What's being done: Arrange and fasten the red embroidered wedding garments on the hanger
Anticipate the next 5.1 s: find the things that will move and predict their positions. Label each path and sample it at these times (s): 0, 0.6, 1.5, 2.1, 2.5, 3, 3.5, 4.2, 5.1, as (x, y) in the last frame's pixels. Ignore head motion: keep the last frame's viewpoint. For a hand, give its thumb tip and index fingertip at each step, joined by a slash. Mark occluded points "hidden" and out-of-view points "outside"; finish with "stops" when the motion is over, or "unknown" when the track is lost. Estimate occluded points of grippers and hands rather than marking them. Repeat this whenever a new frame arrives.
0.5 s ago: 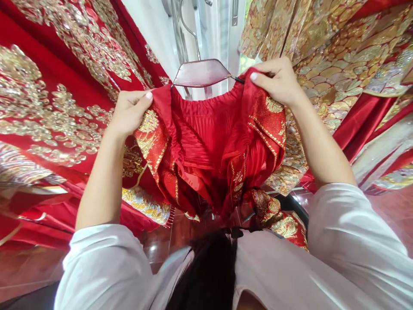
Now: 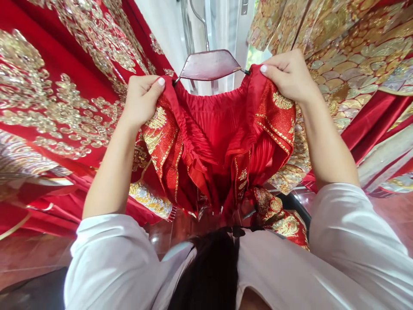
left hand: (163, 77)/(158, 99) (177, 113)/(164, 97) (206, 171)/(190, 166) (212, 179)/(194, 174) (218, 188)/(217, 187) (228, 184)/(227, 188) (226, 184)/(224, 191) (221, 186)/(222, 190) (220, 174)/(219, 176)
right hand: (299, 88)/(277, 115) (265, 90)/(269, 74) (231, 165)/(235, 158) (217, 170)/(222, 177) (221, 181)/(223, 187) (224, 180)/(229, 189) (234, 180)/(239, 186) (221, 184)/(221, 189) (220, 169)/(220, 175)

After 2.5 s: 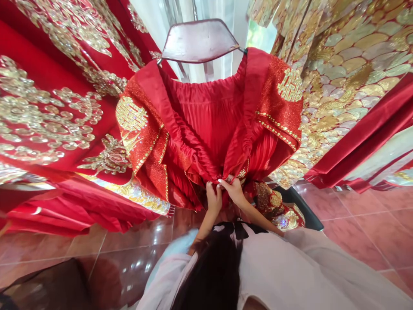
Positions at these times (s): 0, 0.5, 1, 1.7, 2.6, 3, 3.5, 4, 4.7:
left hand: (216, 185)/(215, 184) (226, 181)/(225, 185) (224, 181)/(223, 188) (219, 183)/(221, 187) (218, 171)/(217, 172) (219, 166)/(218, 168) (220, 155)/(218, 163) unknown
right hand: (219, 178)/(221, 184) (221, 178)/(227, 186) (232, 177)/(238, 183) (219, 181)/(219, 187) (217, 167)/(218, 173) (215, 145)/(214, 151) (214, 149)/(212, 156) (216, 153)/(215, 161) (217, 141)/(216, 150)

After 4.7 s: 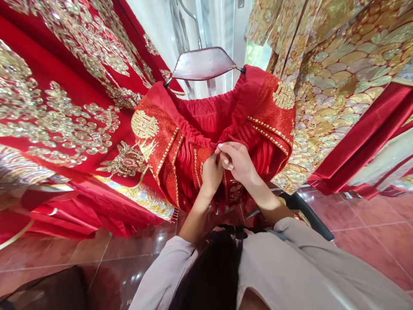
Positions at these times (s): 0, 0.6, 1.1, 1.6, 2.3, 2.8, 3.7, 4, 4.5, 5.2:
red pleated embroidered skirt: (212, 142) (214, 145) (216, 147) (214, 144) (212, 149) (214, 151) (213, 149) (212, 150) (212, 150) (212, 154)
left hand: (222, 157)/(224, 162) (222, 158)/(219, 171) (218, 161)/(221, 167) (206, 175)/(214, 171) (228, 179)/(230, 185) (214, 169)/(217, 168) (199, 165)/(201, 168) (161, 172)/(161, 172) (204, 165)/(208, 166) (159, 126)/(154, 145)
right hand: (219, 146)/(218, 154) (218, 155)/(218, 163) (224, 153)/(225, 157) (213, 156)/(212, 154) (213, 172)/(215, 174) (214, 173)/(216, 175) (214, 174)/(217, 176) (215, 176)/(218, 177) (217, 174)/(221, 176) (263, 125)/(264, 133)

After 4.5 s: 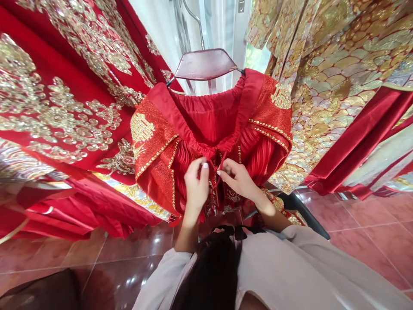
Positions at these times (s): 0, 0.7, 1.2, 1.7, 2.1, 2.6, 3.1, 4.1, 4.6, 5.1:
left hand: (204, 164)/(208, 164) (161, 123)/(155, 142) (208, 130)/(202, 128) (212, 127)/(214, 129) (216, 125)/(212, 123) (197, 127)/(194, 127) (205, 101)/(201, 107) (214, 116)/(211, 119) (206, 118)/(204, 125) (211, 113)/(205, 115)
right hand: (217, 172)/(221, 175) (262, 125)/(263, 133) (235, 126)/(234, 127) (224, 123)/(217, 125) (218, 116)/(229, 129) (235, 107)/(241, 120) (216, 104)/(217, 112) (215, 110)/(213, 117) (225, 112)/(225, 114) (225, 108)/(223, 114)

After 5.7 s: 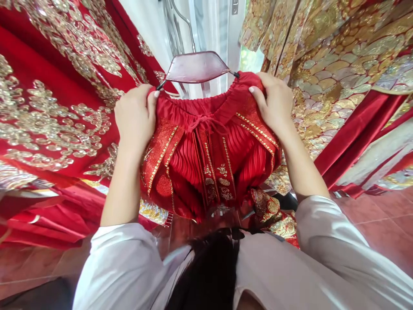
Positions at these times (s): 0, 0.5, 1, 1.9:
red pleated embroidered skirt: (210, 153) (209, 150) (210, 143) (194, 147)
left hand: (156, 88)/(155, 99) (152, 70)/(145, 99) (158, 50)/(136, 79) (271, 220)/(270, 212)
right hand: (252, 85)/(254, 89) (246, 74)/(258, 86) (252, 65)/(268, 81) (261, 195)/(263, 193)

